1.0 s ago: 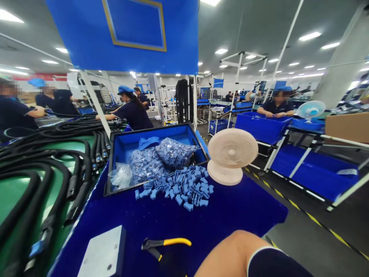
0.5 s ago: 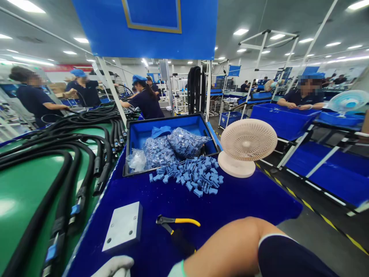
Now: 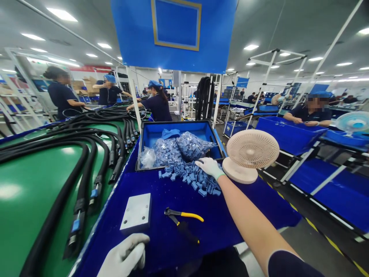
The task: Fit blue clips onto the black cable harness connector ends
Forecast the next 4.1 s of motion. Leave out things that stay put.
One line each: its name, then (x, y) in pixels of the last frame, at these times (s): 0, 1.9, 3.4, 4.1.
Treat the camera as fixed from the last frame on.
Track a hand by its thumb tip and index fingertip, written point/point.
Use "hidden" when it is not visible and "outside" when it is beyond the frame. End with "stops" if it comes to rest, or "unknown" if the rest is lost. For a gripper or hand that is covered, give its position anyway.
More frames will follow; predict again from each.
yellow and black handled pliers: (182, 220) (182, 220) (184, 221) (165, 236)
pile of loose blue clips: (191, 176) (186, 186) (176, 187) (177, 188)
left hand: (145, 242)/(147, 241) (145, 242)/(148, 240) (195, 247)/(199, 238) (174, 243)/(178, 236)
right hand: (196, 161)/(200, 159) (200, 168)/(204, 162) (187, 186)/(192, 176) (194, 201)/(193, 200)

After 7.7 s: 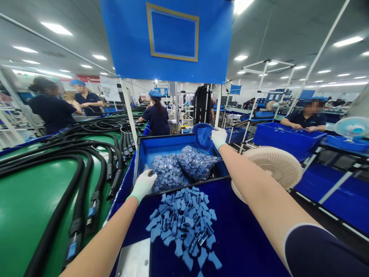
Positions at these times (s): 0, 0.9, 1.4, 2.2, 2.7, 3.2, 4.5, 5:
clear bag of blue clips: (167, 172) (167, 169) (162, 172) (203, 172) (211, 179) (211, 176) (215, 178) (215, 178)

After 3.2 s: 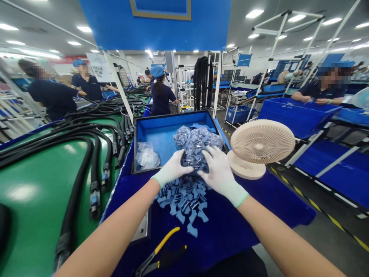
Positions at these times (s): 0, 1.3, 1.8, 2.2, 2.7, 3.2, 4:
clear bag of blue clips: (199, 150) (202, 150) (202, 150) (201, 150) (200, 152) (199, 152) (204, 161)
left hand: (192, 168)/(184, 149) (198, 170)/(190, 151) (190, 170)/(190, 151) (183, 173)/(191, 155) (186, 178)/(188, 156) (180, 170)/(189, 155) (135, 221)/(139, 202)
right hand: (202, 170)/(205, 151) (203, 173)/(200, 156) (204, 172)/(199, 158) (210, 173)/(202, 161) (209, 177)/(204, 160) (209, 175)/(206, 157) (200, 204)/(192, 198)

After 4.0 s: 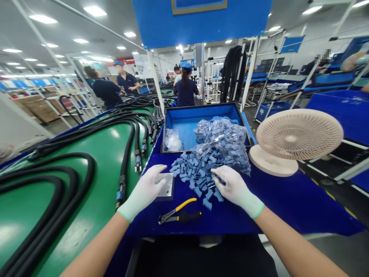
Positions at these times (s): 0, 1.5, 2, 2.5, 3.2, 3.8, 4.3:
left hand: (164, 177)/(167, 166) (113, 258)/(117, 242) (113, 267)/(115, 248) (111, 251)/(116, 247) (118, 237)/(120, 233) unknown

